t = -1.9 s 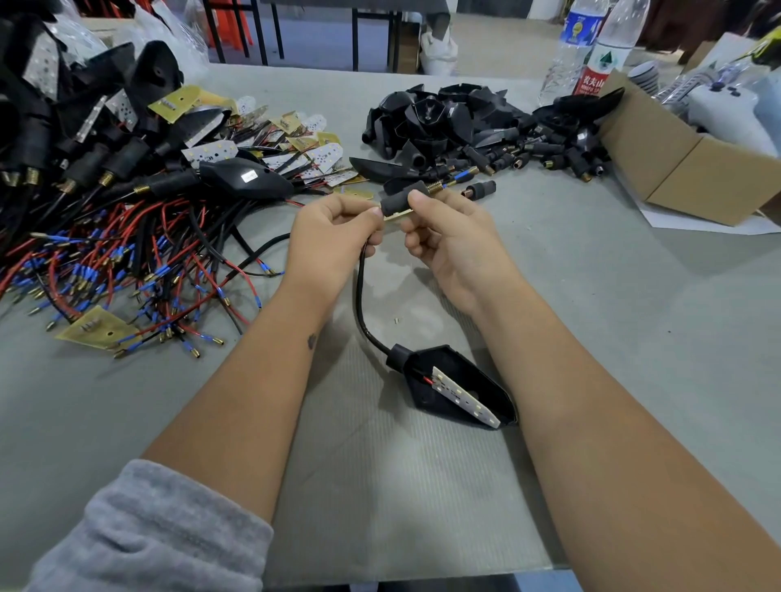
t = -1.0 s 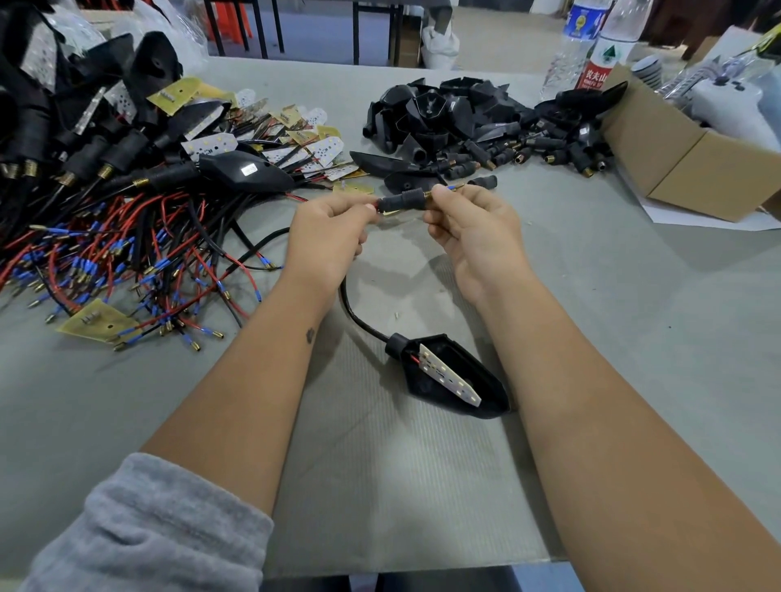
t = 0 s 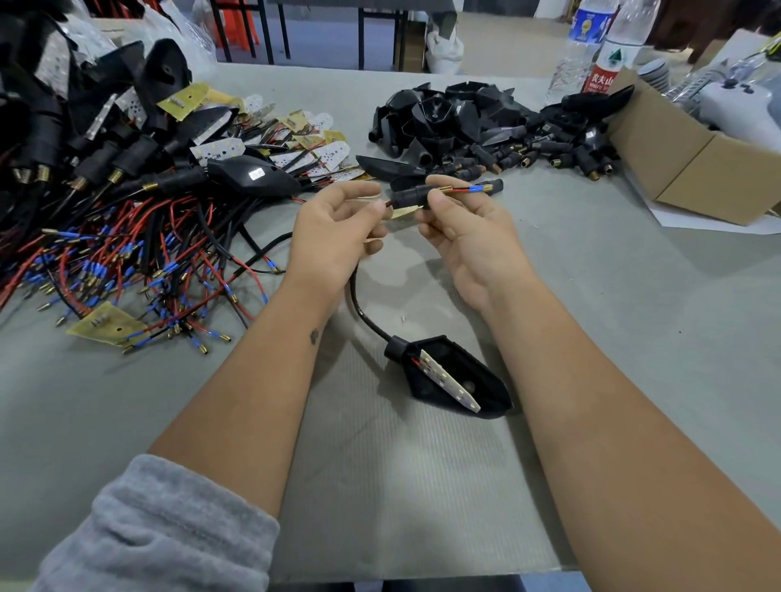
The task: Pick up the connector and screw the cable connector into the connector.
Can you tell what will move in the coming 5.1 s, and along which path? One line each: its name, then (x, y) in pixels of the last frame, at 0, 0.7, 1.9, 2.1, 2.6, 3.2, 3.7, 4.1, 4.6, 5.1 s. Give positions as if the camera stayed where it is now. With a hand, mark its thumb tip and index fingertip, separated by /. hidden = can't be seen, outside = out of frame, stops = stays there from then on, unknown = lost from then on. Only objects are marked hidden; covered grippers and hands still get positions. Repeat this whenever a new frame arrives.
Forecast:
black lamp housing with LED board and cable: (451, 376) (378, 337) (372, 336) (372, 336) (374, 339) (367, 297) (369, 302) (368, 302) (370, 300) (363, 289)
black connector with brass thread: (411, 197) (460, 193) (421, 209) (419, 209) (400, 215) (454, 184) (444, 193) (432, 202) (427, 205) (419, 206)
left hand: (376, 205)/(379, 192) (369, 202)/(387, 211) (368, 194)/(393, 210) (368, 210)/(388, 209) (362, 200)/(381, 203) (375, 212)/(400, 214) (385, 214)/(407, 210) (394, 213)/(391, 220) (390, 217)/(399, 222) (389, 223)/(396, 226)
right hand: (429, 196)/(428, 181) (506, 178)/(471, 173) (437, 189)/(435, 197) (438, 193)/(436, 189) (421, 204)/(412, 196) (497, 179)/(469, 171) (441, 189)/(442, 174) (426, 188)/(429, 192) (421, 190)/(422, 201) (415, 196)/(414, 210)

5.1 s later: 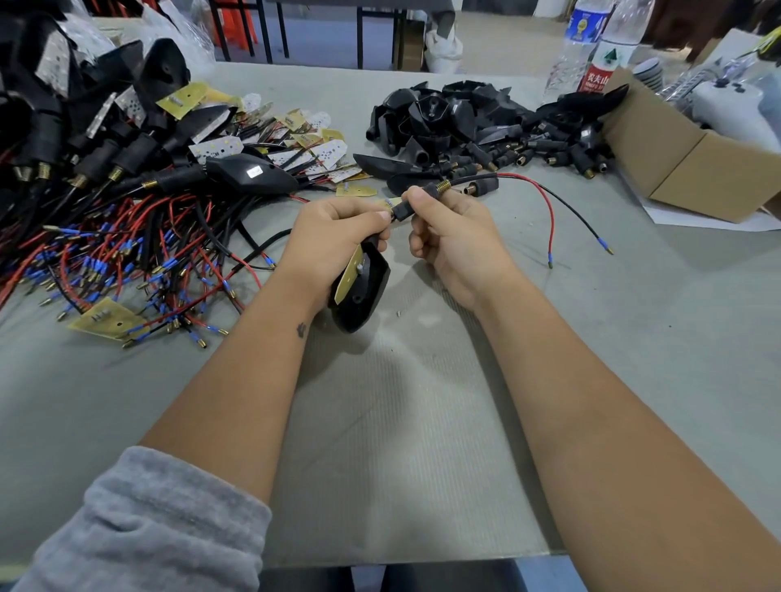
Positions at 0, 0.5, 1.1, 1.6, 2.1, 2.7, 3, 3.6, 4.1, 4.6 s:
black lamp housing with LED board and cable: (359, 284) (367, 270) (377, 251) (395, 216) (391, 216) (377, 207) (368, 201) (345, 192) (315, 168) (269, 168)
black connector with brass thread: (414, 203) (434, 190) (441, 192) (459, 184) (466, 186) (457, 192) (449, 197) (425, 191) (395, 181) (346, 185)
left hand: (384, 219)/(392, 222) (397, 213)/(407, 230) (402, 205)/(404, 197) (390, 219)/(392, 193) (394, 202)/(412, 199) (381, 213)/(371, 188) (355, 193)/(366, 182) (335, 182)/(342, 188) (383, 193)/(392, 203) (393, 205)/(364, 177)
right hand: (410, 193)/(409, 206) (440, 174)/(423, 188) (447, 171)/(431, 188) (437, 181)/(440, 180) (433, 189)/(444, 179) (481, 181)/(454, 185) (474, 182)/(462, 181) (472, 189)/(471, 193) (440, 190)/(441, 189) (399, 209)/(389, 199)

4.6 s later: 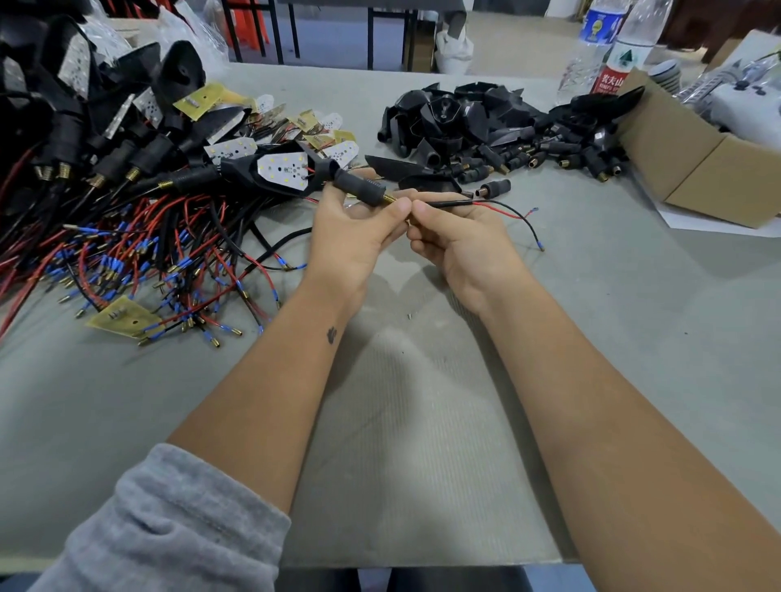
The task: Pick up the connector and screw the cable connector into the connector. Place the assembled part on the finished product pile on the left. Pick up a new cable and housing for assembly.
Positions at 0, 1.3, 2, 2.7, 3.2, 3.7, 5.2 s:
black lamp housing with LED board and cable: (283, 170) (174, 57) (42, 51) (120, 61) stops
black connector with brass thread: (359, 187) (245, 121) (174, 121) (100, 121) stops
cable with white and yellow LED board: (293, 237) (293, 237) (308, 241) (319, 243) (398, 227) (466, 214) (496, 186)
black pointed lamp housing: (427, 183) (427, 183) (427, 183) (427, 183) (427, 183) (427, 183) (437, 196)
left hand: (405, 207)/(377, 179) (281, 157)/(270, 135) (44, 108)/(18, 53) (361, 227)/(371, 202) (425, 199)/(435, 159) (406, 199)/(409, 213) (404, 233)/(414, 228)
right hand: (411, 211)/(401, 201) (328, 224)/(363, 269) (275, 252)/(257, 236) (433, 218)/(430, 200) (432, 183)/(425, 183) (554, 167)/(551, 169) (459, 179)/(450, 226)

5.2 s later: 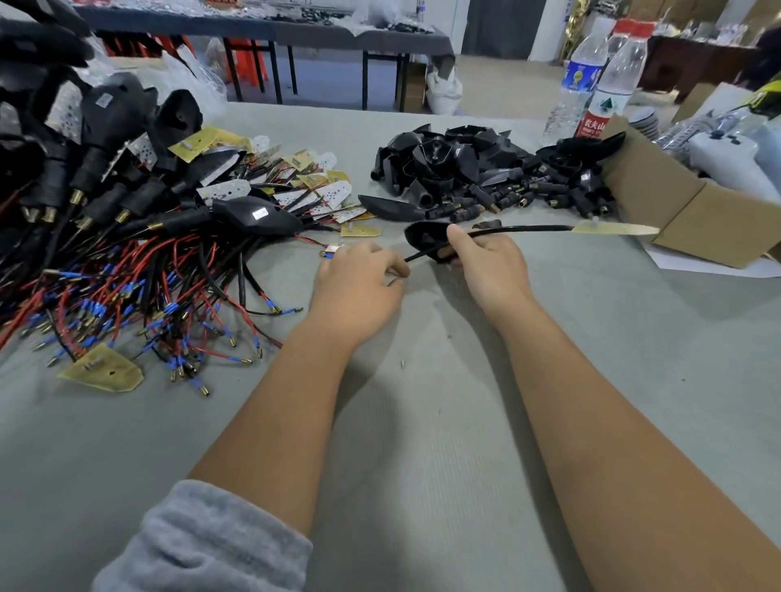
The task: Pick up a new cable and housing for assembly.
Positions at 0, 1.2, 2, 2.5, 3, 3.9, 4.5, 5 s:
cable with white and yellow LED board: (488, 232) (496, 227) (506, 229) (533, 219) (537, 216) (496, 234) (439, 219) (454, 241)
black pointed lamp housing: (430, 238) (417, 248) (407, 267) (422, 267) (405, 253) (427, 229) (421, 227) (437, 231)
left hand: (397, 275)/(407, 269) (414, 274)/(403, 222) (380, 245)/(388, 232) (384, 259)/(392, 235) (396, 269)/(386, 243) (403, 232)/(366, 203) (340, 204)/(375, 198) (406, 237)/(414, 224)
right hand: (451, 222)/(443, 267) (442, 237)/(444, 244) (469, 236)/(467, 236) (493, 235)/(493, 229) (476, 225)/(475, 222) (434, 242)/(435, 233) (471, 216)/(457, 223) (430, 239)/(433, 244)

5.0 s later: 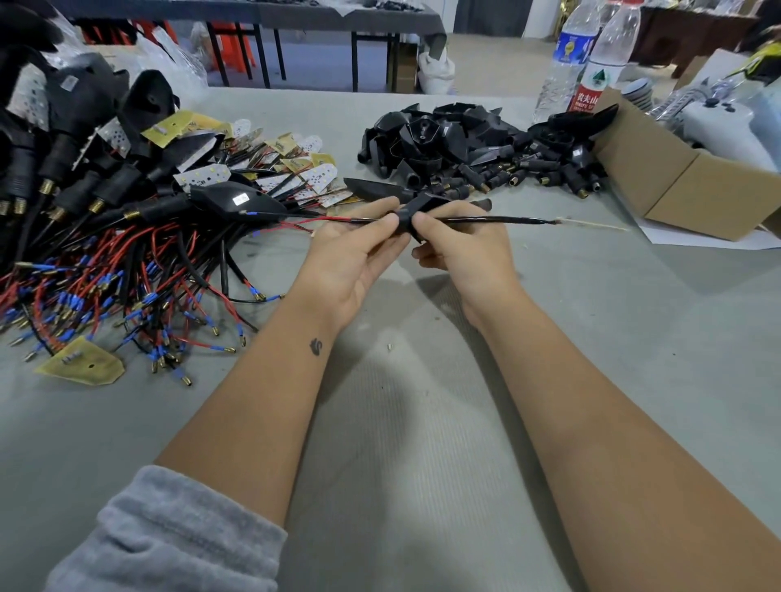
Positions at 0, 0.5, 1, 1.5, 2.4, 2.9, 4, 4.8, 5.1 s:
cable with white and yellow LED board: (439, 220) (383, 209) (342, 209) (305, 209) (292, 208) (287, 204) (286, 205) (286, 202) (291, 188)
black pointed lamp housing: (423, 211) (409, 209) (419, 214) (406, 219) (424, 226) (421, 229) (411, 207) (423, 226) (420, 224)
left hand: (392, 219)/(399, 204) (355, 208)/(367, 198) (372, 208)/(391, 200) (331, 202)/(349, 197) (378, 216)/(387, 206) (405, 225)/(389, 198) (391, 226)/(381, 197) (401, 229)/(391, 206) (393, 214)/(387, 197)
right hand: (416, 220)/(419, 225) (455, 193)/(452, 200) (424, 207)/(414, 217) (410, 225)/(419, 236) (432, 207)/(425, 220) (427, 213)/(422, 222) (431, 218)/(432, 229) (427, 213)/(441, 220) (420, 214)/(430, 232)

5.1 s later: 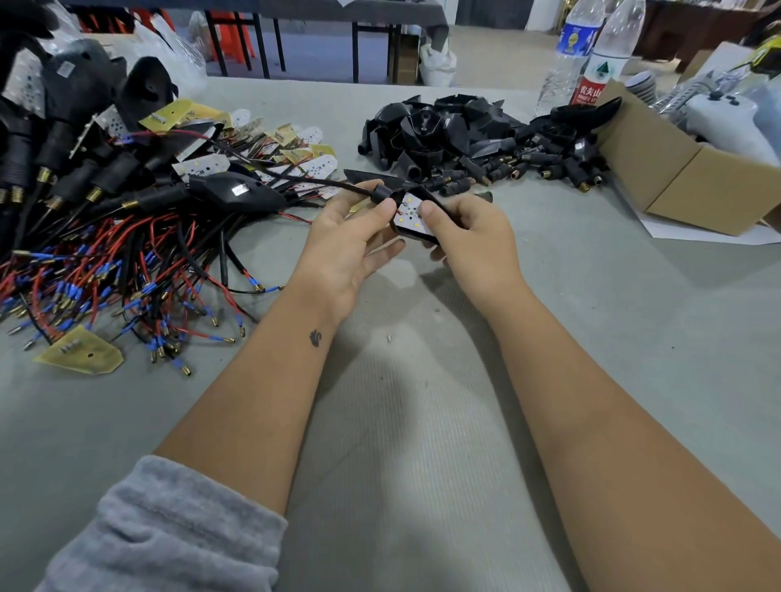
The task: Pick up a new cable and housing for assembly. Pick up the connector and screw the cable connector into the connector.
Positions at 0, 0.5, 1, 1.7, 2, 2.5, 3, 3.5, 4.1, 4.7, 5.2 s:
cable with white and yellow LED board: (290, 178) (344, 134) (423, 192) (355, 226) (353, 241) (338, 233) (347, 293) (354, 297) (355, 300) (357, 307) (351, 319)
black pointed lamp housing: (421, 216) (406, 234) (427, 276) (459, 332) (466, 337) (481, 338) (453, 389) (450, 397) (452, 396) (465, 410) (458, 415)
black connector with brass thread: hidden hidden hidden hidden hidden hidden hidden hidden (450, 164) (408, 171) (413, 185)
left hand: (393, 205)/(388, 188) (404, 214)/(405, 186) (433, 254)/(395, 185) (315, 190)/(350, 194) (326, 204)/(345, 201) (286, 195)/(309, 199) (326, 196)/(350, 192) (340, 199)/(363, 193) (343, 199)/(367, 196) (355, 219)/(371, 199) (370, 204)/(378, 203)
right hand: (420, 206)/(430, 224) (404, 213)/(432, 252) (438, 193)/(423, 218) (396, 268)/(399, 284) (373, 268)/(380, 286) (392, 271)/(410, 287) (406, 228)/(393, 242) (539, 157)/(566, 135) (442, 176)/(444, 170) (413, 182)/(406, 198) (415, 201)/(411, 206)

